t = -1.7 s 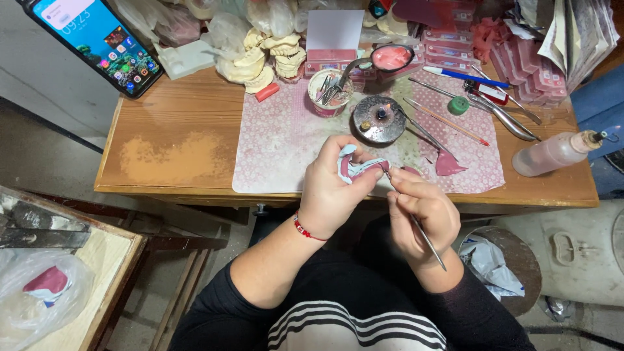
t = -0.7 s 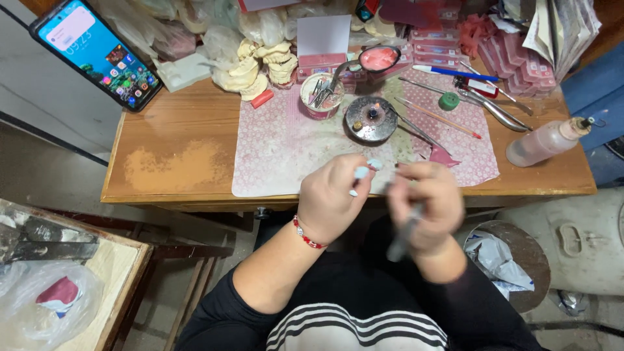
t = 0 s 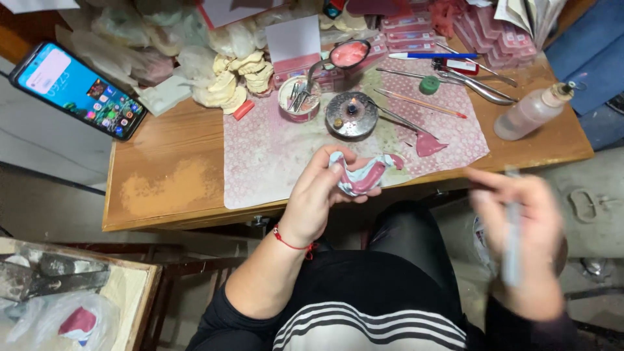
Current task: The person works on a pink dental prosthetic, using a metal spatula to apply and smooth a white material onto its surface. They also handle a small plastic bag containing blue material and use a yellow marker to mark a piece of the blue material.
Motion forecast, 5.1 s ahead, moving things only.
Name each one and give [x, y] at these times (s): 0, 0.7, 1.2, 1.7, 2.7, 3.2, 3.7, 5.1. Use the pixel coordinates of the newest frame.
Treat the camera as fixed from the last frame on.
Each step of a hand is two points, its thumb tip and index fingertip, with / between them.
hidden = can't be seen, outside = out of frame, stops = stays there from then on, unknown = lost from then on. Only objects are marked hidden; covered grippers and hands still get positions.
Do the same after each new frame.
light blue dental model with pink wax: [363, 179] [357, 185] [299, 158] [298, 142] [292, 157] stops
flat-handled steel scalpel: [512, 229] [410, 204] [438, 190] [403, 188] [422, 215] [473, 256] [542, 248] [410, 217]
small pink wax strip: [397, 161] [397, 161] [397, 161] [391, 160] [395, 176] hidden hidden [365, 200]
left hand: [341, 164]/[351, 159] [344, 187]/[346, 164] [288, 162]/[292, 145] [322, 158]/[323, 143] [388, 174]/[390, 171] [417, 242]/[412, 243] [407, 197]/[405, 194] [357, 203]/[356, 206]
right hand: [477, 192]/[501, 201] [371, 174]/[404, 190] [418, 151]/[438, 166] [393, 158]/[405, 167] [399, 173]/[419, 192] [420, 241]/[449, 244] [562, 220]/[562, 211] [367, 196]/[394, 196]

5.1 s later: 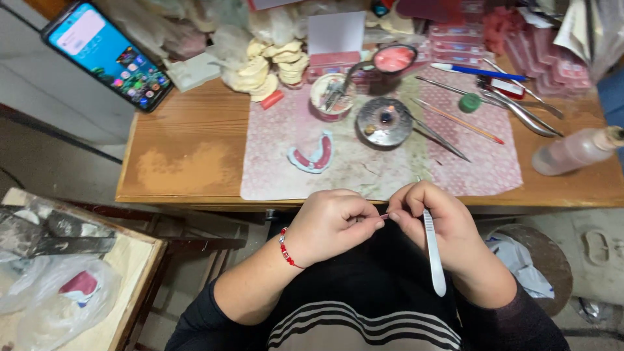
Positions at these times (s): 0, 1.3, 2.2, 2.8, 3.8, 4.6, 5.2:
light blue dental model with pink wax: [314, 158] [325, 168] [329, 167] [331, 167] [332, 168] [329, 173] [327, 173]
flat-handled steel scalpel: [432, 244] [425, 148] [349, 204] [351, 202] [354, 205] [427, 193] [452, 168]
small pink wax strip: [385, 216] [392, 115] hidden hidden hidden hidden hidden
left hand: [377, 219]/[376, 221] [312, 186]/[314, 153] [310, 183]/[320, 171] [310, 184]/[321, 176] [311, 184]/[321, 179] [304, 182]/[323, 176] [327, 196]/[301, 154]
right hand: [389, 213]/[418, 218] [399, 113]/[426, 120] [332, 177]/[339, 195] [334, 179]/[344, 193] [335, 182]/[347, 193] [434, 184]/[443, 173] [452, 178]/[444, 184]

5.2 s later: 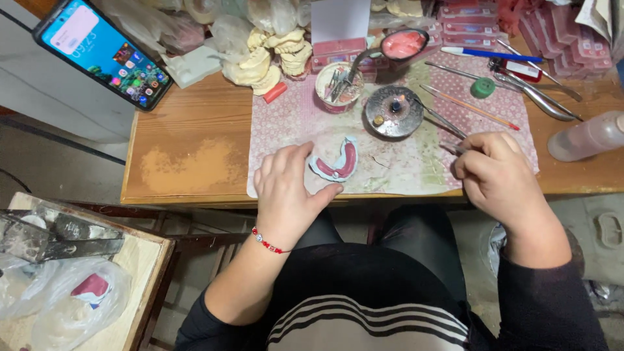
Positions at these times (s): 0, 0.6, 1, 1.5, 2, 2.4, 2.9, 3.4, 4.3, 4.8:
light blue dental model with pink wax: [337, 166] [338, 171] [335, 166] [346, 152] [349, 153] [341, 154] [325, 165] [329, 158] stops
flat-handled steel scalpel: [468, 156] [420, 152] stops
plastic squeeze-bottle alcohol torch: [590, 137] [584, 137] [574, 137] [392, 189] [384, 190] [476, 161] [573, 135] [583, 134] stops
left hand: [338, 190]/[310, 147] [326, 188]/[321, 163] [323, 185]/[323, 167] [328, 175]/[325, 154] [327, 175]/[326, 153] [322, 177]/[321, 154] [308, 181]/[308, 164] [322, 181]/[322, 166] [322, 179]/[327, 173] [320, 178]/[322, 172]
right hand: [468, 166]/[459, 173] [566, 145]/[591, 151] [546, 143]/[572, 133] [381, 216]/[390, 164] [367, 214]/[372, 168] [452, 182]/[480, 153] [561, 129]/[548, 147] [338, 192]/[339, 173] [346, 196]/[343, 191] [349, 201]/[348, 193]

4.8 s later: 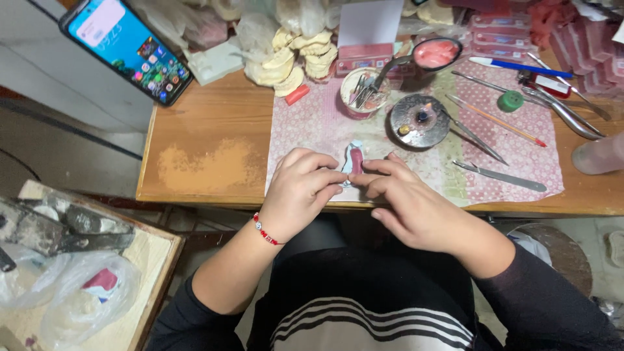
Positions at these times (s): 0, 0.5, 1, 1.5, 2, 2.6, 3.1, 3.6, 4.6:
light blue dental model with pink wax: [352, 165] [344, 170] [344, 170] [344, 170] [344, 170] [316, 145] [307, 143] [310, 141] [342, 163]
round metal spirit burner: [419, 122] [417, 121] [415, 108] [420, 103] stops
ladle of pink wax: [436, 54] [438, 53] [435, 78] [434, 74] [441, 71] stops
clear orange pen with red tip: [497, 120] [497, 120] [497, 120] [497, 120] [497, 120] [520, 101] [569, 82] [554, 55] [553, 63]
left hand: [343, 184]/[346, 179] [388, 124]/[383, 45] [380, 124]/[385, 43] [382, 126]/[385, 44] [362, 154]/[342, 87] [321, 165]/[299, 110] [313, 170]/[285, 114] [315, 169]/[292, 113] [350, 192]/[346, 133]
right hand: [374, 210]/[372, 202] [422, 151]/[435, 153] [424, 132]/[436, 134] [485, 172]/[483, 166] [497, 166]/[498, 166] [535, 127]/[530, 121] [583, 99]/[583, 103] [563, 76]/[580, 64] [563, 100]/[569, 95]

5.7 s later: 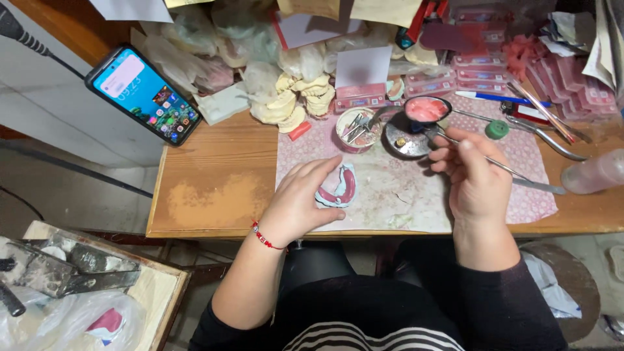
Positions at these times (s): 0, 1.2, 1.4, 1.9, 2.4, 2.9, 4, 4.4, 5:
thin metal wax spatula: [478, 154] [479, 154] [477, 153] [476, 153] [478, 152] [478, 153] [479, 154] [478, 155] [404, 213]
left hand: [341, 217]/[340, 160] [343, 214]/[343, 154] [342, 215]/[346, 155] [342, 214]/[346, 158] [343, 213]/[346, 159] [343, 214]/[346, 159] [343, 214]/[346, 160] [343, 216]/[347, 159] [334, 210]/[332, 192]
right hand: [462, 142]/[452, 133] [474, 140]/[454, 131] [469, 140]/[452, 132] [468, 141]/[454, 133] [471, 140]/[456, 134] [472, 140]/[457, 136] [472, 141]/[458, 137] [472, 143]/[458, 138] [387, 203]/[373, 196]

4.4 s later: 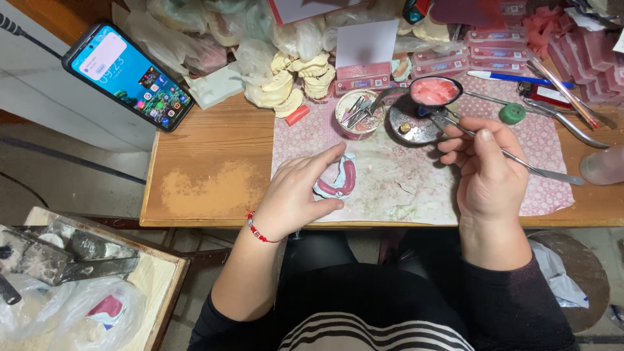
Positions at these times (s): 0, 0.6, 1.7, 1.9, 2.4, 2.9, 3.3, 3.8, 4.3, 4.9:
thin metal wax spatula: [487, 143] [406, 206] [404, 220] [402, 215] [481, 151] [483, 156] [402, 230] [400, 230] [419, 215] [556, 73]
left hand: [340, 207]/[344, 148] [330, 201]/[327, 183] [332, 200]/[328, 193] [331, 200]/[328, 192] [330, 223]/[330, 148] [342, 215]/[336, 150] [341, 212]/[333, 147] [339, 212]/[334, 149] [340, 212]/[331, 147] [339, 214]/[328, 146]
right hand: [481, 130]/[466, 125] [385, 196]/[371, 188] [385, 209]/[373, 208] [385, 206]/[374, 205] [470, 139]/[458, 125] [468, 142]/[455, 127] [384, 226]/[369, 218] [385, 223]/[369, 221] [415, 222]/[395, 219] [564, 113]/[561, 72]

